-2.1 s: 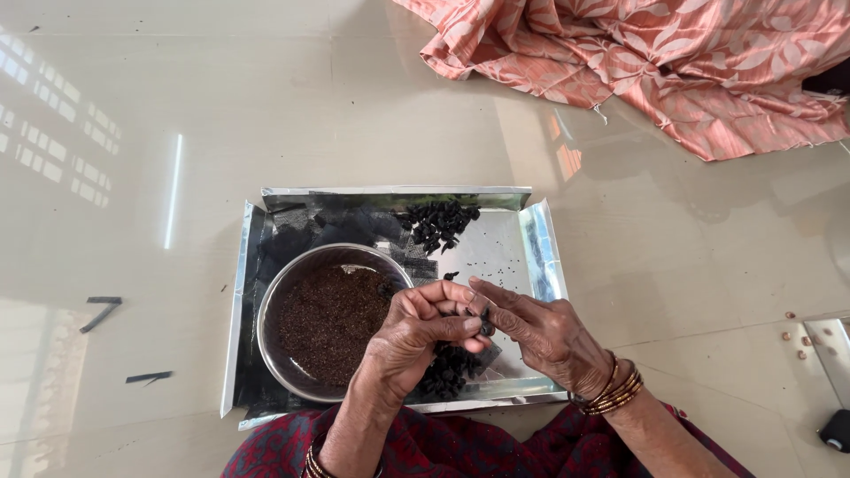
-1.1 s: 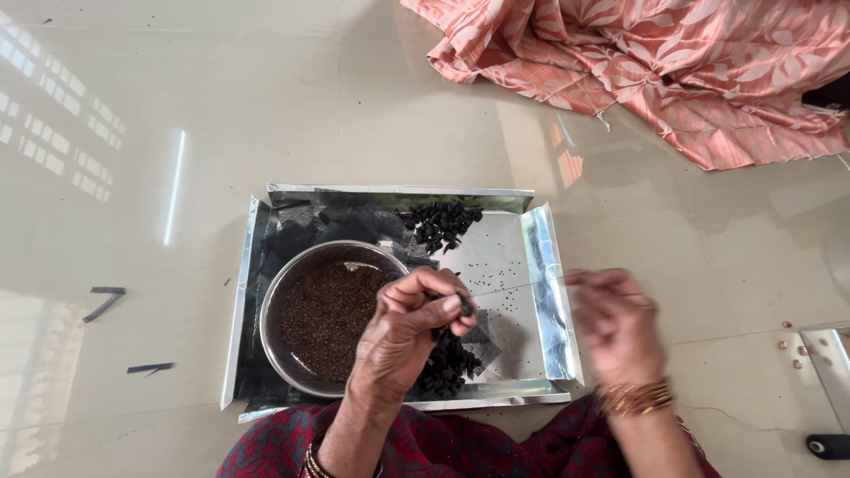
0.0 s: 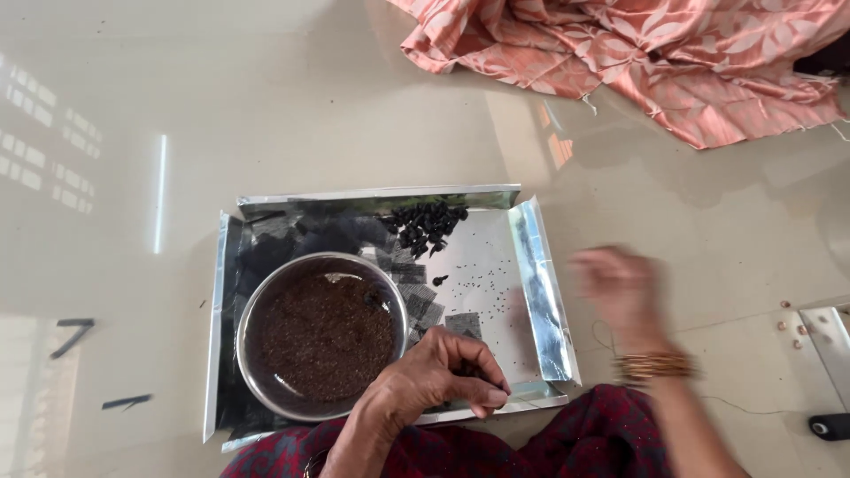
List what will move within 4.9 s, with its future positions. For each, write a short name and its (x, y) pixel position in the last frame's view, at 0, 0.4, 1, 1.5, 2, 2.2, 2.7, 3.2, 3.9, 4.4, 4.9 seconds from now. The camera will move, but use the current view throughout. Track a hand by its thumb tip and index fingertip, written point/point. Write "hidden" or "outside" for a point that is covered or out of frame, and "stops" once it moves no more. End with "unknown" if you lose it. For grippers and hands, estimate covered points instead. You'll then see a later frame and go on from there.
garland of black fabric buds: (465, 372) (437, 386) (443, 377) (445, 381) (447, 377) (448, 377) (450, 385) (439, 392) stops
thin black thread: (600, 335) (603, 338) (616, 352) (619, 359) (623, 349) (622, 348) (619, 349) (614, 337) (499, 361) (487, 329) (490, 331)
small black fabric bud: (440, 280) (460, 288) (491, 300) (486, 311) (479, 309) (480, 311) hidden hidden hidden (476, 344) (473, 345)
left hand: (500, 398)/(502, 388) (483, 358)/(492, 350) (470, 324)/(469, 322) (468, 321)/(471, 311) (470, 317)/(470, 310) (469, 315)/(470, 313) (476, 320)/(477, 321) (477, 333)/(473, 335) (482, 344)/(480, 347) (472, 332)/(470, 335) (469, 330)/(463, 338)
right hand: (613, 257)/(580, 262) (452, 290)/(444, 283) (507, 311)/(504, 298) (506, 318)/(501, 305) (497, 321)/(493, 307) (491, 325)/(489, 308) (497, 322)/(485, 326) (488, 350)/(473, 336) (519, 344)/(507, 360) (516, 323)/(497, 338) (521, 322)/(508, 340)

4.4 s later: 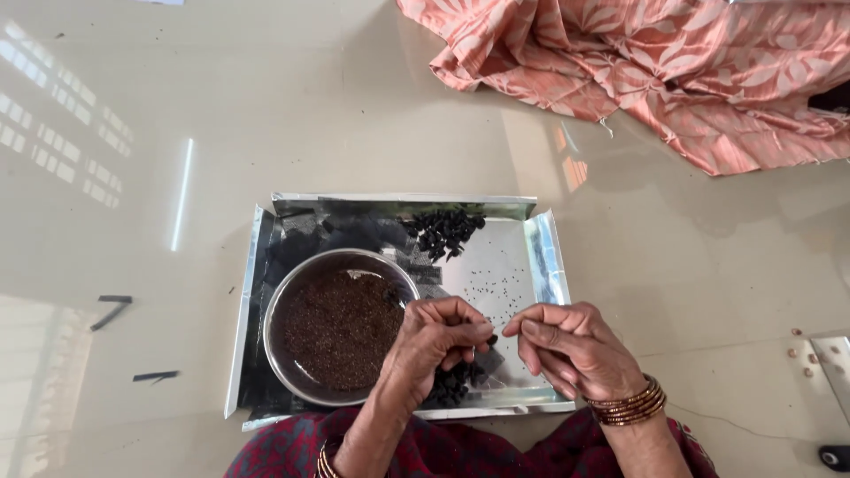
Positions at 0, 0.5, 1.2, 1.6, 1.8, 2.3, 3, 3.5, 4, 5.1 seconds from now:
garland of black fabric buds: (453, 380) (454, 380) (459, 375) (460, 371) (458, 375) (449, 376) (453, 383) (470, 383) (456, 374) (449, 381)
thin black thread: (502, 327) (504, 328) (508, 319) (523, 312) (520, 317) (631, 374) (644, 386) (560, 318) (717, 426) (657, 410)
right hand: (530, 322)/(510, 336) (534, 321)/(521, 338) (526, 304)/(513, 313) (560, 309)/(547, 320) (554, 298)/(531, 272) (531, 345)/(489, 298) (532, 364)/(487, 338) (636, 314)/(636, 311) (551, 311)/(527, 301) (513, 350)/(482, 312)

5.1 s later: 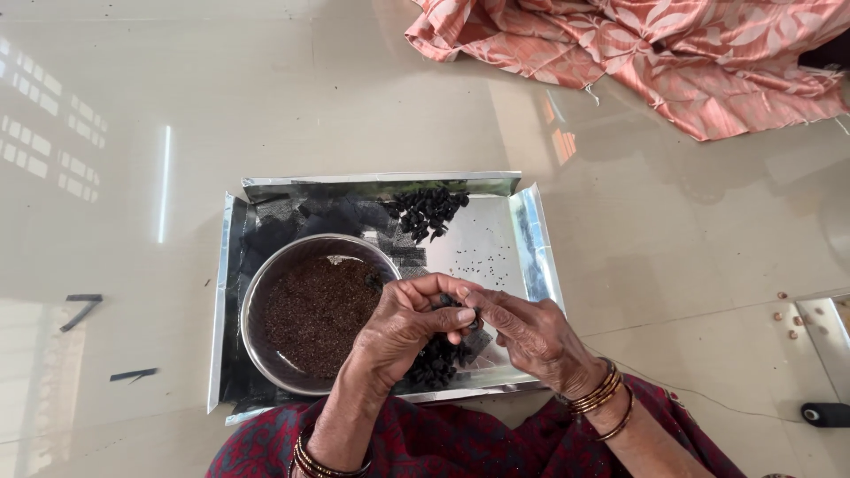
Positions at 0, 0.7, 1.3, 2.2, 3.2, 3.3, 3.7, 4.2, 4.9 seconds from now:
thin black thread: (651, 377) (636, 365) (563, 285) (614, 306) (717, 379) (722, 380) (707, 373) (629, 334) (631, 335)
small black fabric bud: (475, 320) (469, 300) (500, 327) hidden hidden hidden hidden hidden hidden
small black fabric bud: hidden hidden hidden hidden (498, 314) (495, 327) (489, 328) (473, 303) (475, 293)
left hand: (468, 313)/(473, 290) (457, 302)/(466, 293) (495, 315)/(496, 318) (482, 310)/(483, 310) (477, 307)/(475, 303) (480, 310)/(479, 306) (485, 319)/(484, 311) (465, 293)/(462, 290) (470, 288)/(466, 292)
right hand: (504, 324)/(469, 286) (507, 330)/(469, 309) (618, 272)/(629, 273) (461, 229)/(437, 204) (512, 302)/(502, 304) (507, 316)/(496, 317) (496, 313)/(499, 305) (473, 312)/(478, 296) (472, 303)/(479, 287)

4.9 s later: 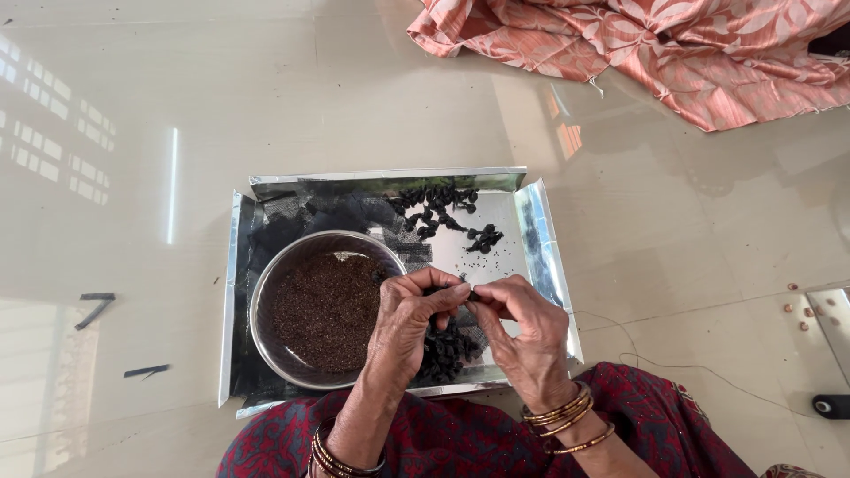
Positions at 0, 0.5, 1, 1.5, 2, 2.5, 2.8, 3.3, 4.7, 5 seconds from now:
thin black thread: (627, 335) (623, 354) (700, 380) (488, 304) (461, 317) (483, 307) (496, 300) hidden (563, 271) (625, 326)
small black fabric bud: (471, 295) (476, 294) (482, 312) (473, 308) (474, 298) hidden hidden hidden (473, 315) (459, 307)
left hand: (467, 290)/(463, 294) (476, 293)/(476, 296) (477, 306)/(475, 308) (470, 300)/(465, 301) (468, 294)/(467, 291) (476, 304)/(475, 296) (493, 322)/(494, 321) (468, 297)/(466, 293) (466, 299)/(464, 299) (457, 291)/(454, 292)
right hand: (469, 305)/(476, 289) (497, 306)/(488, 306) (493, 324)/(488, 325) (514, 302)/(501, 310) (482, 327)/(466, 331) (495, 324)/(472, 318) (497, 277)/(490, 284) (524, 295)/(499, 244) (651, 257)/(660, 250) (649, 277)/(653, 261)

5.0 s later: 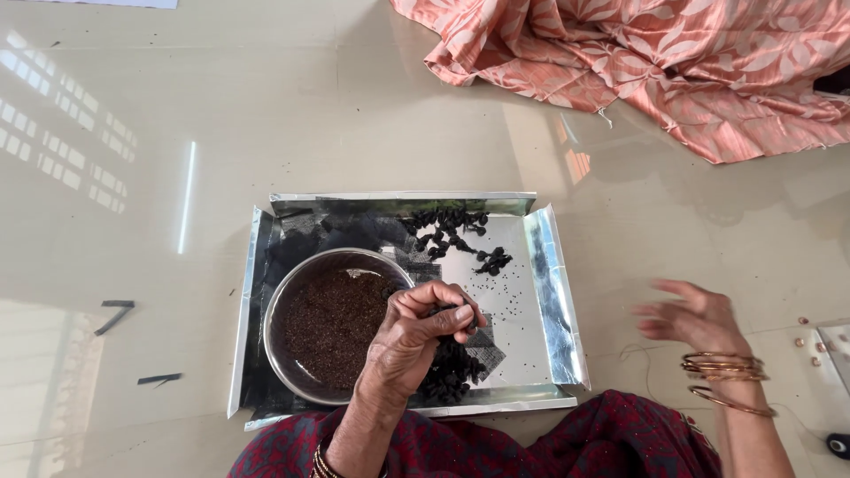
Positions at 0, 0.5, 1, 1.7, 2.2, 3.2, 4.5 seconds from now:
thin black thread: (635, 351) (501, 321) (666, 400) hidden hidden (611, 347) (652, 363)
small black fabric bud: (471, 325) (471, 316) (481, 323) (476, 305) (484, 321) (503, 348) hidden
left hand: (470, 309)/(468, 310) (465, 303)/(464, 305) (474, 315)/(474, 312) (461, 301)/(467, 300) (474, 308)/(474, 307) (500, 333)/(500, 337) (491, 319)/(490, 322)
right hand: (660, 305)/(664, 290) (542, 343)/(527, 343) (518, 332)/(478, 285) (522, 342)/(491, 314) (651, 278)/(671, 260) (660, 270)/(656, 258) (518, 299)/(503, 294)

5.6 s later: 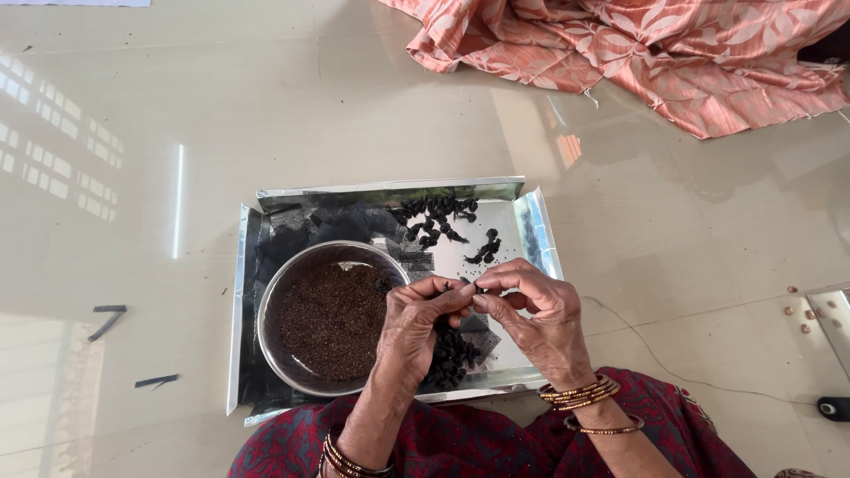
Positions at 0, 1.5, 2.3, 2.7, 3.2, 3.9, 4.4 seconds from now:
thin black thread: (631, 329) (612, 308) (603, 317) (696, 394) (715, 397) (491, 304) (498, 295)
small black fabric bud: (474, 288) (482, 292) (479, 296) (482, 320) (476, 312) (479, 307) (489, 313)
left hand: (467, 291)/(467, 293) (477, 291)/(475, 296) (473, 297)/(470, 300) (483, 309)/(479, 314) (472, 302)/(469, 307) (476, 300)/(474, 302) (490, 310)/(486, 304)
right hand: (478, 298)/(479, 284) (497, 301)/(487, 299) (484, 309)/(484, 303) (466, 298)/(452, 260) (520, 326)/(498, 318) (517, 306)/(503, 313) (503, 287)/(507, 289)

